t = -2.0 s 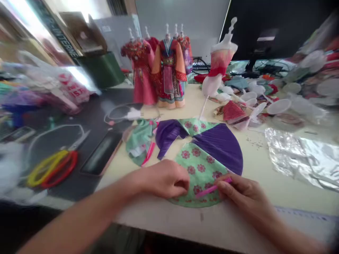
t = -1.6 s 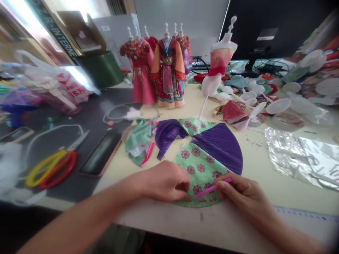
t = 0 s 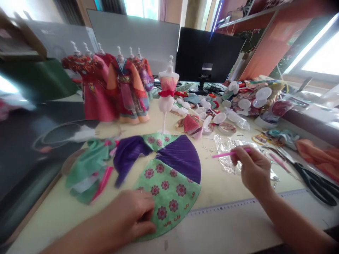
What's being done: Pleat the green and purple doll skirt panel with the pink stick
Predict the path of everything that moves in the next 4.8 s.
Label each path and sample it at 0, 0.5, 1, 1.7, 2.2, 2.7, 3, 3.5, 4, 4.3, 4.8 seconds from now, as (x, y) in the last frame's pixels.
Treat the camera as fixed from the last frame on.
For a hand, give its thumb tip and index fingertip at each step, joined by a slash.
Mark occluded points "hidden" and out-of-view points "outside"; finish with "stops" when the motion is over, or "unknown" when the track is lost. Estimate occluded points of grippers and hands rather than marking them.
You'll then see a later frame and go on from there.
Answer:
pink stick: (231, 153) (230, 153) (232, 154) (191, 223) (189, 222) (189, 220) (189, 220) (192, 222) (223, 168) (237, 146) (229, 150)
left hand: (149, 225)/(142, 223) (152, 222)/(140, 228) (153, 207)/(148, 215) (158, 216)/(152, 220) (160, 218)/(155, 223) (159, 221)/(161, 225) (161, 228)/(159, 231) (164, 240)/(158, 239) (165, 242)/(163, 236) (166, 238)/(172, 228) (161, 229)/(156, 240)
right hand: (235, 149)/(232, 156) (231, 151)/(230, 154) (236, 152)/(234, 155) (198, 220)/(189, 230) (197, 214)/(190, 226) (195, 217)/(189, 228) (195, 216)/(189, 227) (199, 218)/(192, 228) (230, 161)/(227, 165) (240, 141)/(238, 144) (229, 146)/(228, 150)

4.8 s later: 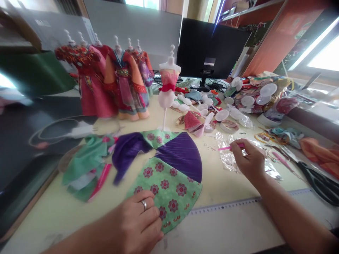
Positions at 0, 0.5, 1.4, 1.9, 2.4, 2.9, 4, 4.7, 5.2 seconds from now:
pink stick: (231, 147) (232, 147) (202, 203) (168, 208) (153, 210) (160, 209) (159, 210) (172, 185) (230, 140)
left hand: (160, 229)/(155, 240) (159, 226)/(155, 238) (153, 211)/(150, 217) (129, 203)/(124, 212) (120, 207)/(108, 215) (131, 209)/(123, 213) (147, 214)/(134, 211) (146, 210)/(133, 212) (146, 209)/(134, 210)
right hand: (232, 144)/(231, 148) (234, 143)/(233, 146) (207, 197)/(200, 205) (170, 209)/(166, 214) (158, 210)/(153, 216) (163, 209)/(159, 217) (163, 209)/(158, 216) (178, 180)/(175, 187) (233, 134)/(231, 139)

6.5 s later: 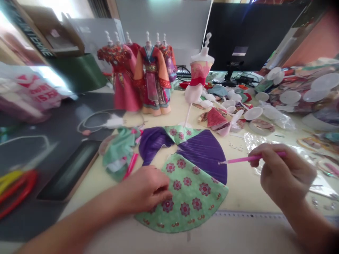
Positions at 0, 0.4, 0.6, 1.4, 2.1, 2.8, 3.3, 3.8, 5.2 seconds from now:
pink stick: (252, 158) (212, 202) (208, 204) (205, 208) (207, 212) (201, 219) (200, 220) (199, 218) (206, 160)
left hand: (171, 193)/(161, 197) (169, 186)/(168, 191) (167, 186)/(173, 186) (161, 191)/(175, 180) (158, 199)/(168, 195) (172, 251)/(175, 249) (170, 251)/(174, 245) (172, 252)/(176, 239) outside/(181, 236)
right hand: (261, 150)/(256, 157) (218, 193)/(216, 204) (215, 197)/(213, 209) (211, 200)/(206, 211) (212, 205)/(208, 215) (205, 218)/(201, 224) (204, 220)/(199, 224) (203, 219)/(198, 223) (214, 180)/(202, 173)

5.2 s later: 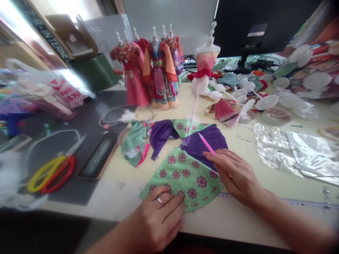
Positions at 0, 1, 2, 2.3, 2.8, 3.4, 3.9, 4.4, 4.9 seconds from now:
pink stick: (210, 148) (225, 150) (269, 137) (266, 137) (263, 136) (273, 136) (209, 164) (198, 170) (196, 171)
left hand: (181, 220)/(187, 208) (179, 221)/(188, 213) (172, 152)/(179, 152) (169, 153)/(176, 151) (170, 155)/(178, 153) (173, 159)/(188, 156) (171, 155)/(172, 157) (173, 162)/(173, 165) (176, 168)/(174, 172)
right hand: (217, 166)/(205, 159) (234, 166)/(223, 164) (272, 137)/(268, 138) (267, 137)/(263, 138) (267, 136)/(262, 137) (287, 130)/(274, 134) (219, 163)/(211, 164) (206, 173)/(197, 174) (203, 175)/(195, 176)

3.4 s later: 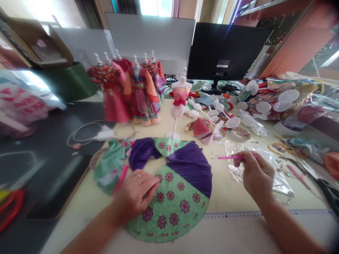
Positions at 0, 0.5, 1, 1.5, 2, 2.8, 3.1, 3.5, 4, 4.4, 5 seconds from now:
pink stick: (236, 157) (185, 191) (175, 198) (174, 198) (174, 197) (175, 196) (174, 194) (175, 192) (175, 192) (173, 192) (174, 188)
left hand: (152, 185)/(166, 181) (150, 180)/(151, 182) (152, 187)/(153, 190) (155, 193)/(153, 198) (157, 196)/(154, 198) (163, 199)/(155, 197) (162, 196)/(157, 197) (156, 208)/(146, 212) (157, 191)/(152, 196) (154, 193)/(156, 197) (154, 193)/(156, 196)
right hand: (245, 153)/(236, 156) (193, 190)/(186, 192) (183, 200)/(174, 204) (180, 201)/(172, 204) (179, 199)/(173, 203) (178, 195)/(173, 198) (178, 192)/(174, 196) (178, 191)/(175, 194) (178, 192)/(173, 194) (177, 191)/(173, 193) (174, 186)/(174, 189)

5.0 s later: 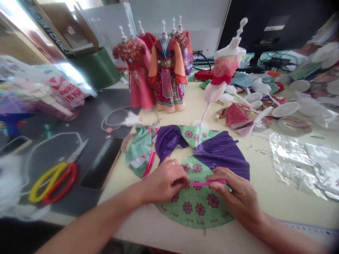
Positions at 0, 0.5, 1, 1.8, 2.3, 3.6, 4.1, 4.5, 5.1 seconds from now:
pink stick: (210, 183) (209, 180) (209, 180) (212, 177) (191, 181) (200, 185) (221, 160) (239, 166) (305, 151)
left hand: (184, 182)/(186, 186) (185, 183)/(186, 184) (186, 181)/(192, 176) (183, 177)/(193, 167) (178, 172)/(179, 171) (181, 208)/(186, 206) (180, 194)/(187, 191) (189, 177)/(197, 175) (168, 150)/(169, 149)
right hand: (210, 181)/(209, 183) (211, 175)/(209, 180) (211, 174)/(210, 181) (220, 193)/(209, 188) (204, 202)/(196, 207) (207, 200)/(196, 198) (225, 182)/(217, 180) (241, 185)/(231, 180) (314, 153)/(304, 153)

